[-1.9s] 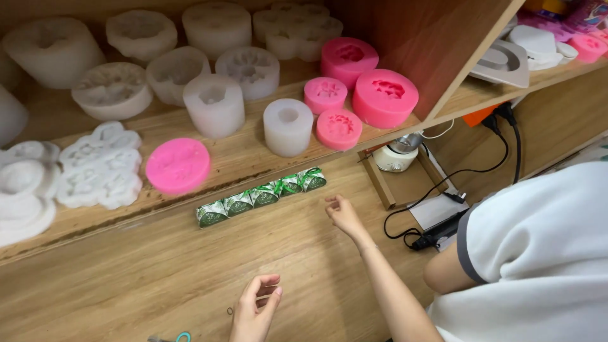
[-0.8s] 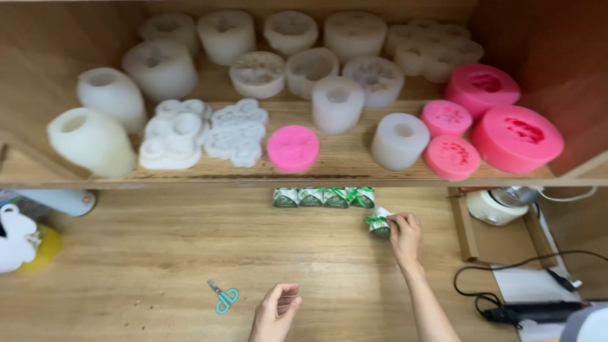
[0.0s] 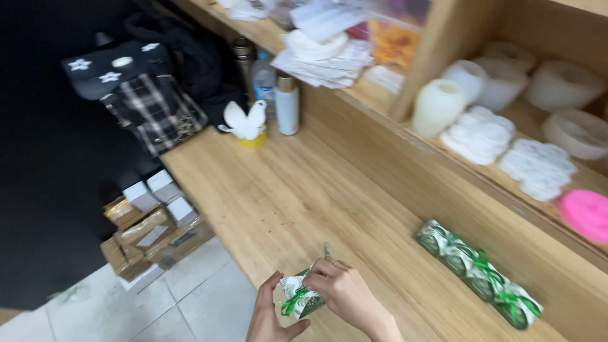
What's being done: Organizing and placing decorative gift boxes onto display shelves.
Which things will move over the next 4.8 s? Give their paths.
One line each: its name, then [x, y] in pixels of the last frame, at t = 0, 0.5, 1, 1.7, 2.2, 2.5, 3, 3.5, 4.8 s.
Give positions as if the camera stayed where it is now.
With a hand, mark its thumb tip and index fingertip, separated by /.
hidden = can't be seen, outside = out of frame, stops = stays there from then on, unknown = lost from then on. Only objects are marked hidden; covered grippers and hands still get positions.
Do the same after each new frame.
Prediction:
green and white gift box with ribbon: [302, 294] outside outside outside hidden hidden hidden hidden hidden
left hand: [307, 321]/[276, 275] outside outside outside unknown
right hand: [315, 289]/[308, 284] outside outside unknown

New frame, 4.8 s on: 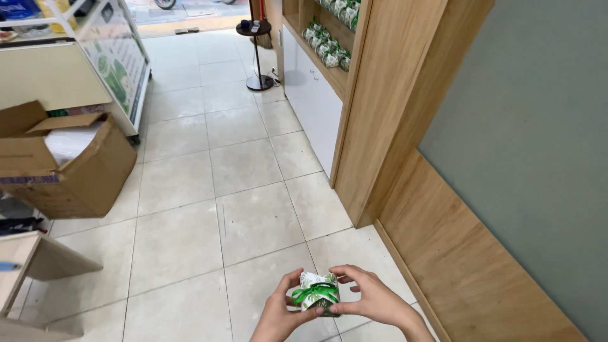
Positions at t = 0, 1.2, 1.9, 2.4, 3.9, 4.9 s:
green and white gift box with ribbon: [318, 294] [293, 89] [309, 45] [339, 59] [342, 64] hidden
left hand: [321, 311]/[302, 268] [294, 99]/[293, 90] [303, 60]/[309, 56] [324, 71]/[329, 69] [316, 74]/[323, 79] [297, 131]/[300, 141]
right hand: [333, 314]/[330, 277] [297, 81]/[299, 81] [313, 46]/[315, 47] [343, 60]/[345, 60] [323, 63]/[332, 67] [273, 131]/[274, 140]

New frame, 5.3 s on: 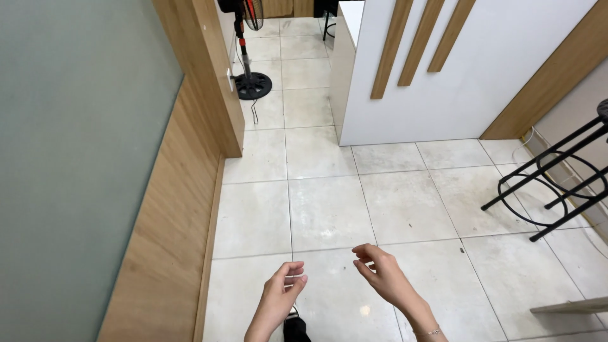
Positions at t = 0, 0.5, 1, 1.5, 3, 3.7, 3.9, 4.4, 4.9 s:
left hand: [305, 276]/[303, 266] [289, 149]/[289, 147] [295, 74]/[294, 75] [293, 23]/[293, 26] outside outside outside outside outside
right hand: [355, 263]/[354, 257] [327, 136]/[327, 136] [322, 57]/[323, 58] [315, 16]/[316, 18] outside outside outside outside outside

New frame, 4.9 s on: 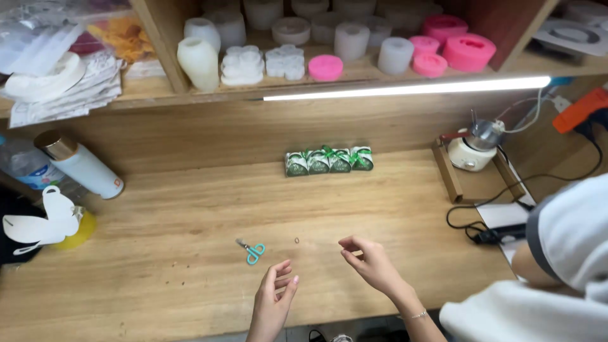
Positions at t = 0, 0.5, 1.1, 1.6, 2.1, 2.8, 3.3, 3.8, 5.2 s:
green and white gift box with ribbon: [296, 163] [296, 163] [296, 168] [269, 223] outside outside outside hidden hidden
left hand: [296, 279]/[288, 263] [288, 241]/[285, 233] [279, 250]/[274, 242] [271, 255]/[232, 236] outside outside outside unknown
right hand: [344, 250]/[342, 243] [312, 180]/[310, 172] [300, 164]/[301, 164] [272, 212]/[265, 208] outside outside unknown

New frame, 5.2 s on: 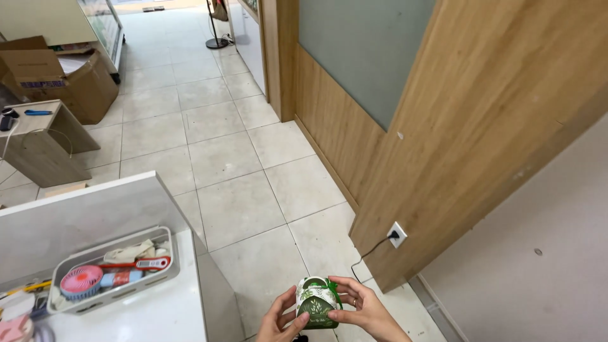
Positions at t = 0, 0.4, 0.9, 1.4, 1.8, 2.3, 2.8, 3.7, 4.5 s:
green and white gift box with ribbon: [317, 303] [290, 180] [265, 104] [240, 63] [223, 36] [220, 11] outside outside hidden
left hand: [306, 312]/[294, 289] [287, 193]/[274, 180] [263, 112]/[254, 111] [239, 71]/[232, 73] [223, 43]/[219, 44] [219, 19]/[215, 20] [215, 3]/[217, 1] outside [247, 7]/[256, 5]
right hand: [329, 316]/[327, 281] [295, 182]/[295, 165] [271, 98]/[269, 91] [242, 55]/[242, 54] [222, 27]/[225, 25] [220, 0]/[219, 1] outside outside [274, 11]/[275, 14]

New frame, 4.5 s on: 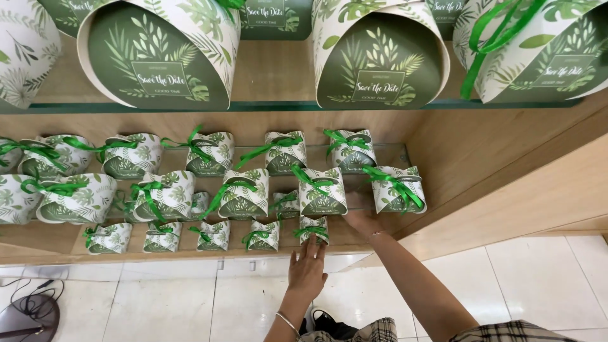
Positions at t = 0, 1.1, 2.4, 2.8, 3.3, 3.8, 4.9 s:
left hand: [325, 275]/[322, 243] [387, 304]/[392, 291] outside outside outside outside outside
right hand: [338, 199]/[340, 199] outside/[424, 337] outside outside outside outside outside

